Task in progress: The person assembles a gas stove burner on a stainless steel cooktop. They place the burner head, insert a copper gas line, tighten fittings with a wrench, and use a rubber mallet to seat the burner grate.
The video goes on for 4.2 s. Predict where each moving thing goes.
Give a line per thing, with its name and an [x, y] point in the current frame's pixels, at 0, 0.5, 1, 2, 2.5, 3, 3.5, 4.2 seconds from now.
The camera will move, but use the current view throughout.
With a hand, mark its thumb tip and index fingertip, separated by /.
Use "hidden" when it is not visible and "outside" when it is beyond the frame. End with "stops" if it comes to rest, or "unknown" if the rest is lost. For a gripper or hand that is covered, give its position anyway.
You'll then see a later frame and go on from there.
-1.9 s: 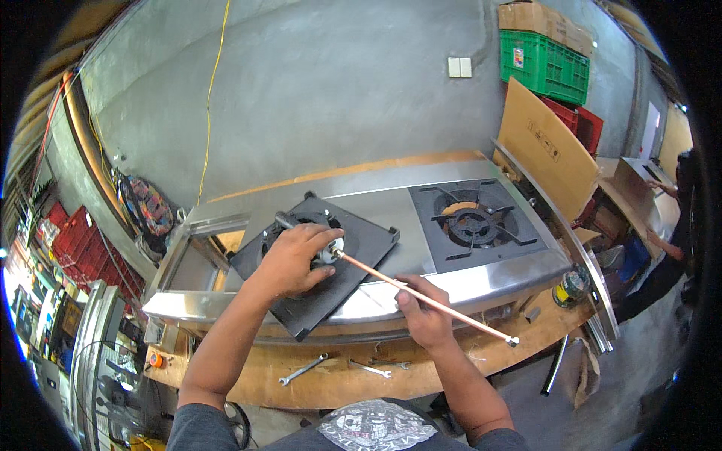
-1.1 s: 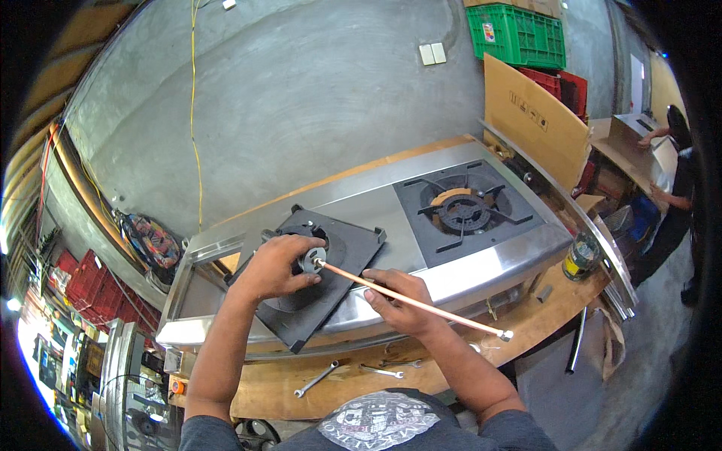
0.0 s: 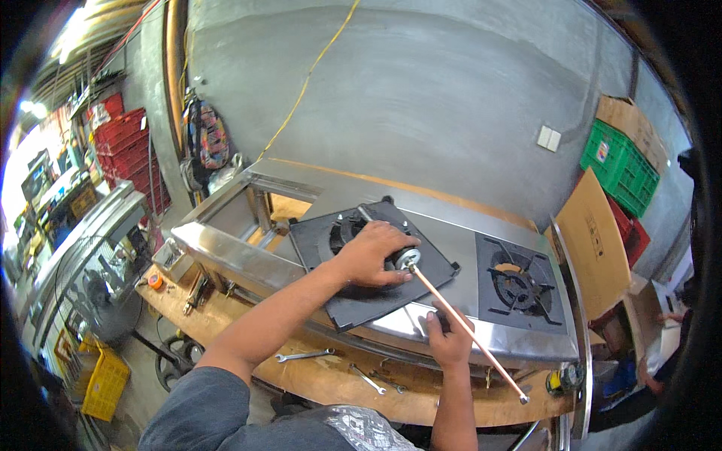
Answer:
copper gas line with fittings: [469, 329] [469, 329] [469, 329] [471, 324] [469, 329] [472, 333] [467, 337] [384, 379]
left hand: [406, 280]/[415, 243] [405, 276]/[413, 243] [404, 276]/[412, 244] [314, 271]/[308, 239] [317, 245]/[309, 228] [314, 244]/[308, 232] [312, 243]/[308, 232] [310, 229]/[310, 218]
right hand: [429, 316]/[434, 305] [428, 316]/[434, 306] [427, 316]/[432, 307] [405, 321]/[424, 275] [420, 296]/[426, 280] [408, 278]/[423, 281] [406, 279]/[422, 282] [363, 284]/[378, 299]

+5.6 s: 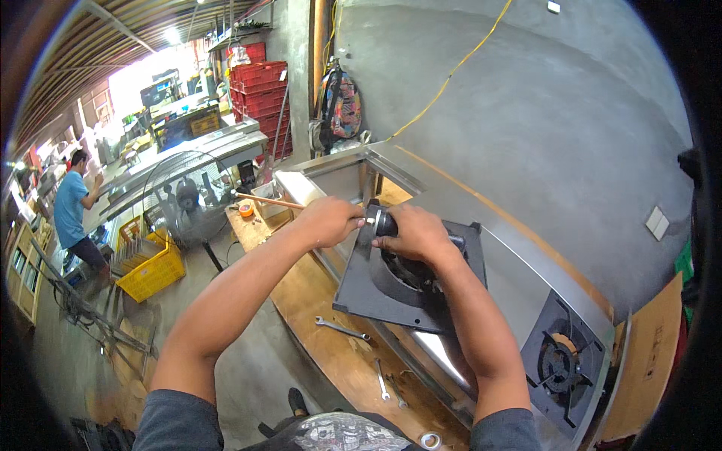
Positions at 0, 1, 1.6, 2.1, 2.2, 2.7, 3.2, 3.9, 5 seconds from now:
black square cast-iron burner assembly: [411, 271] [420, 261] [421, 260] [421, 258] [418, 260] [415, 258] [411, 263] [413, 262] [406, 262]
copper gas line with fittings: [300, 206] [312, 199] [319, 189] [319, 188] [316, 190] [318, 183] [320, 184] [326, 184] [323, 195]
left hand: [359, 225]/[358, 221] [375, 208]/[374, 205] [378, 199]/[375, 196] [382, 197]/[375, 195] [378, 196]/[368, 194] [382, 191]/[368, 188] [377, 189]/[367, 184] [379, 185]/[366, 180] [369, 179]/[362, 175]
right hand: [376, 244]/[391, 219] [384, 215]/[405, 208] [396, 209]/[412, 208] [417, 213]/[430, 221] [417, 214]/[428, 222] [409, 218]/[426, 223] [409, 220]/[420, 226] [410, 215]/[422, 221] [409, 214]/[411, 212]

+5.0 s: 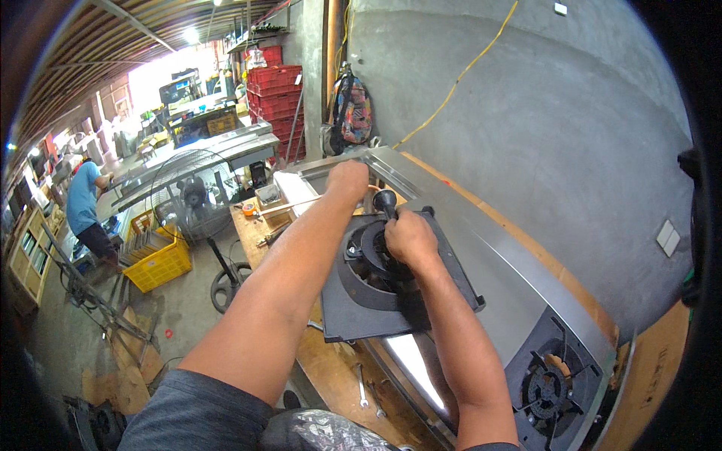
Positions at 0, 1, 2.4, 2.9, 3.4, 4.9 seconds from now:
black square cast-iron burner assembly: [393, 271] [392, 268] [374, 269] [371, 267] [369, 259] [367, 244]
copper gas line with fittings: [315, 200] [296, 213] [298, 233] [307, 208] [304, 210] [360, 246]
left hand: [361, 186]/[354, 182] [357, 185]/[353, 180] [348, 184]/[336, 178] [346, 181]/[336, 179] [347, 182]/[332, 186] [382, 204]/[397, 193]
right hand: [394, 222]/[399, 219] [394, 223]/[396, 222] [376, 222]/[378, 217] [373, 223]/[375, 217] [375, 219]/[375, 215] [467, 318]/[485, 309]

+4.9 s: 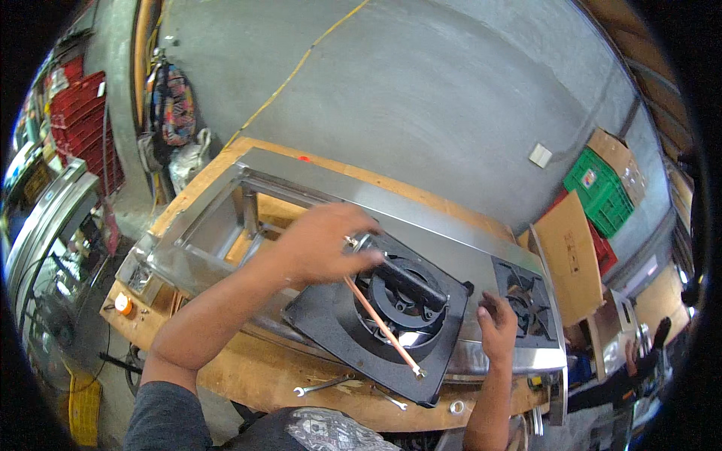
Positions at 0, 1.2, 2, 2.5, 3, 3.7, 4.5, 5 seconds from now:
black square cast-iron burner assembly: [386, 316] [379, 192] [219, 103] [244, 169] [254, 195] [250, 194] [268, 228] [263, 227]
right hand: [476, 313]/[480, 297] [307, 278]/[327, 249] [344, 182]/[344, 180] [308, 198]/[320, 190] [317, 217]/[323, 211] [297, 219]/[304, 215] [310, 238]/[318, 235] [312, 241]/[320, 238]

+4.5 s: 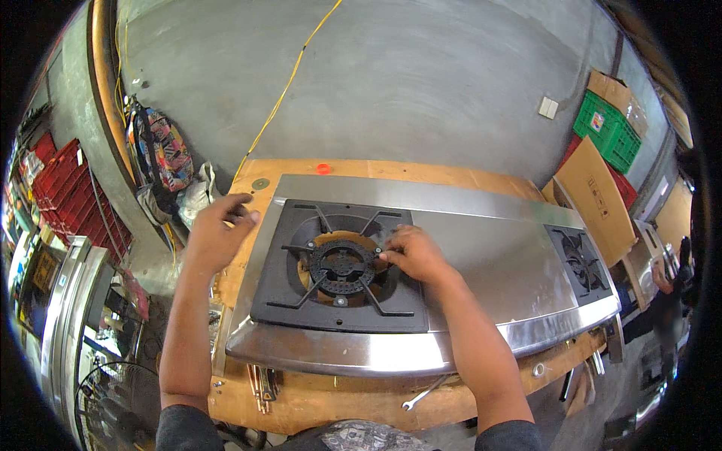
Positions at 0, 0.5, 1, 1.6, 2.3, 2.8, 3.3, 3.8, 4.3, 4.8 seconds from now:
rubber mallet with orange and black handle: [269, 380] [269, 380] [269, 380] [261, 334] [288, 284] [415, 203] [338, 168] [443, 219] [325, 214] [485, 250]
left hand: [260, 221]/[246, 201] [309, 266]/[280, 227] [282, 251]/[266, 230] [282, 369]/[268, 357] [288, 367]/[274, 332] [286, 245]/[286, 251] [285, 248]/[276, 250] [289, 229]/[274, 230] [288, 229]/[274, 229] [280, 228]/[267, 224]
right hand: [381, 259]/[385, 253] [383, 262]/[387, 254] [386, 256]/[391, 247] [412, 231]/[419, 226] [278, 301]/[280, 270] [382, 270]/[376, 250] [335, 220]/[366, 218] [430, 213]/[438, 223] [320, 201]/[336, 196] [479, 264]/[484, 267]

